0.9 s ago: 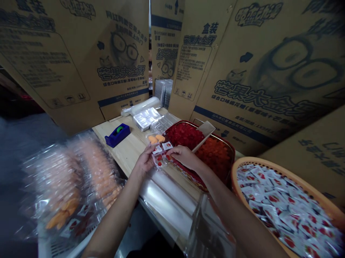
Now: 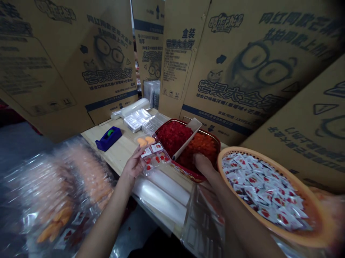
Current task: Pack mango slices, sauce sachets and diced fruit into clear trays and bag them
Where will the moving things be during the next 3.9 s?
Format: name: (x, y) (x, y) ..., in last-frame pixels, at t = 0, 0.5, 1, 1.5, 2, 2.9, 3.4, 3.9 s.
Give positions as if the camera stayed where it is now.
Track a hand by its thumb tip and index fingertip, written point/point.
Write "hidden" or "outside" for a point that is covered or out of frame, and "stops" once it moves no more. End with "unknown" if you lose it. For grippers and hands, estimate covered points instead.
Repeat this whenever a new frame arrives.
clear tray with mango slices and sachets: (153, 153) (153, 168) (158, 181) (158, 195) (157, 198) (162, 203) (162, 207) (161, 199)
clear plastic tray lid: (205, 221) (205, 221) (205, 221) (205, 221) (200, 220) (165, 206) (164, 205) (162, 196)
orange diced fruit piece: hidden (158, 178) (160, 196) (157, 216) (157, 221) hidden hidden (162, 219)
left hand: (143, 150)/(144, 142) (143, 166)/(144, 156) (147, 175)/(147, 164) (147, 188)/(149, 177) (147, 192)/(148, 180) (147, 186)/(155, 180) (152, 206)/(153, 181) (149, 205)/(150, 177)
right hand: (195, 161)/(193, 161) (168, 181)/(168, 184) (195, 187)/(192, 180) (206, 190)/(202, 184) (205, 189)/(202, 184) (156, 168)/(159, 171) (150, 167)/(156, 163) (166, 175)/(168, 169)

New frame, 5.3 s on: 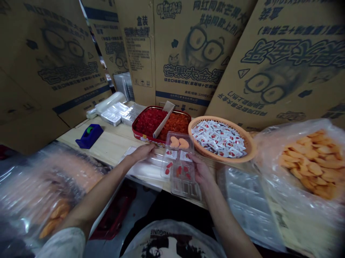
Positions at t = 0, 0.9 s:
clear tray with mango slices and sachets: (178, 156) (198, 131)
clear plastic tray lid: (178, 156) (198, 131)
clear plastic bag: (147, 165) (164, 151)
right hand: (187, 155)/(188, 152) (210, 133)/(212, 129)

